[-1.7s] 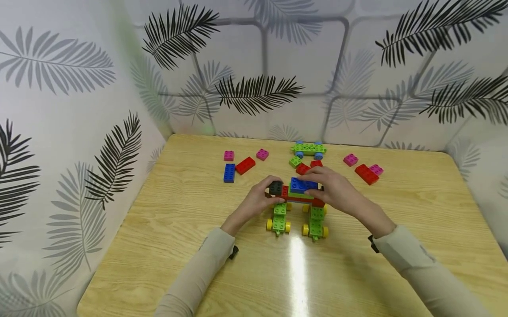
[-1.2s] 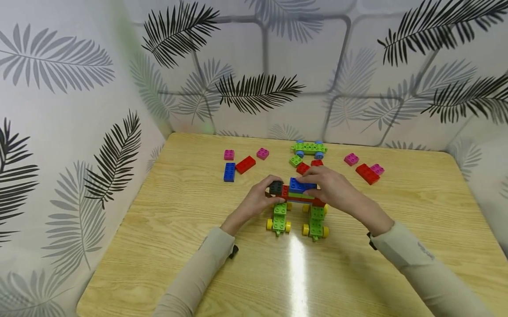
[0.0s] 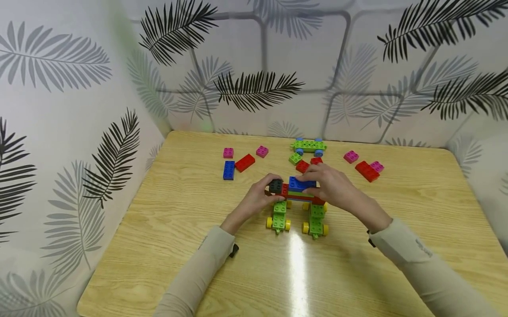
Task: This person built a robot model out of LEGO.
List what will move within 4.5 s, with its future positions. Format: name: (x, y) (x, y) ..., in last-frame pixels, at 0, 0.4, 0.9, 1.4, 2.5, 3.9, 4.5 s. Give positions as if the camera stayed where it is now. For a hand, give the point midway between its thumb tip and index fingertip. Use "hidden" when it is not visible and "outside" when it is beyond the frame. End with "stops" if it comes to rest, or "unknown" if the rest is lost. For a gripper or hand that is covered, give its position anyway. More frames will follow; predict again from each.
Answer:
blue 2x4 brick: (229, 170) (229, 170) (229, 170) (228, 170) (234, 157) (304, 182) (304, 182)
left hand: (282, 187) (283, 187) (282, 183) (234, 164) (237, 159) (300, 179) (300, 181)

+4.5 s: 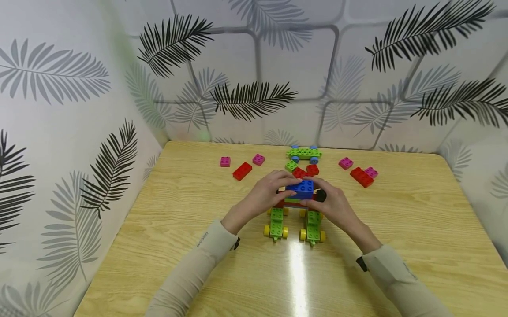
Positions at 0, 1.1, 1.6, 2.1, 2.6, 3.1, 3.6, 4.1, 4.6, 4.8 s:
left hand: (296, 186) (297, 187) (296, 188) (295, 187) (295, 187) (295, 187) (294, 187) (294, 188) (291, 186) (285, 183)

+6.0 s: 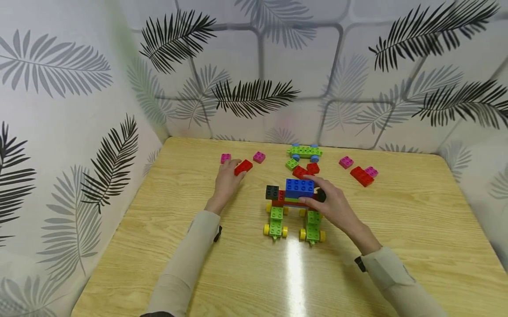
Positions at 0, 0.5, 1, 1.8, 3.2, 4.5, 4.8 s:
red 2x4 brick: (242, 167) (243, 167) (243, 168) (272, 168) (287, 182) stops
left hand: (246, 166) (248, 163) (248, 165) (275, 167) (291, 182) stops

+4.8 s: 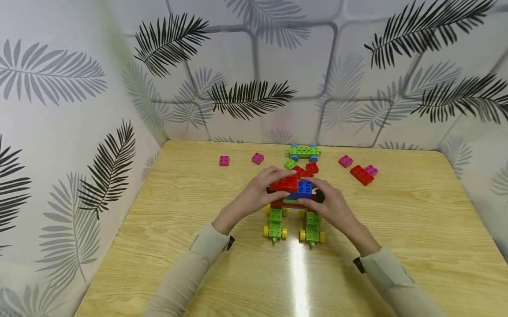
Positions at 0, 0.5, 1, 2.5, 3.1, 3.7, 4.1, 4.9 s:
red 2x4 brick: (362, 175) (362, 175) (362, 175) (359, 174) (342, 164) (316, 179) (313, 183) (313, 184)
right hand: (297, 188) (298, 186) (323, 165) (348, 172) (332, 162) (307, 178) (303, 182) (302, 184)

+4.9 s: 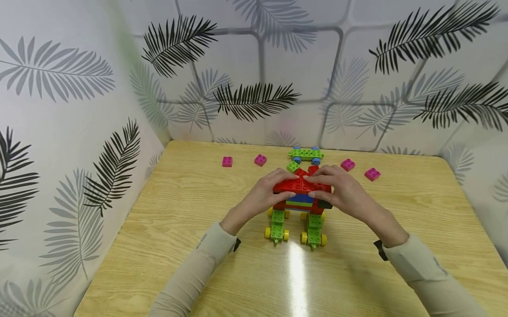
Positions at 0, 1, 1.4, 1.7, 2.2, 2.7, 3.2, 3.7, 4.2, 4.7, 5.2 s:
red 2x4 brick: (303, 174) (303, 174) (303, 174) (303, 174) (303, 174) (303, 174) (303, 174) (304, 175) (309, 166) (304, 169) (301, 185)
right hand: (306, 186) (305, 187) (302, 186) (301, 186) (304, 181) (315, 167) (303, 174) (300, 176) (303, 167) (301, 169) (299, 184)

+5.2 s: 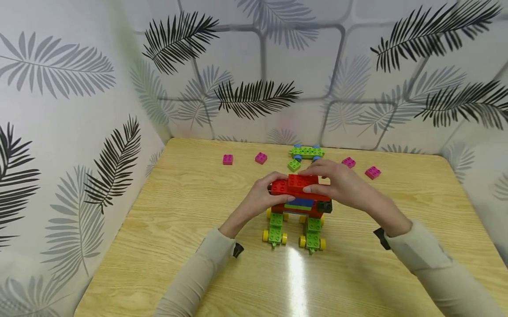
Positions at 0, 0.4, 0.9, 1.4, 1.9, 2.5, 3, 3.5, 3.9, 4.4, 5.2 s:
right hand: (300, 182) (298, 184) (296, 184) (297, 186) (298, 186) (298, 186) (306, 176) (330, 166) (336, 166) (361, 166) (360, 172)

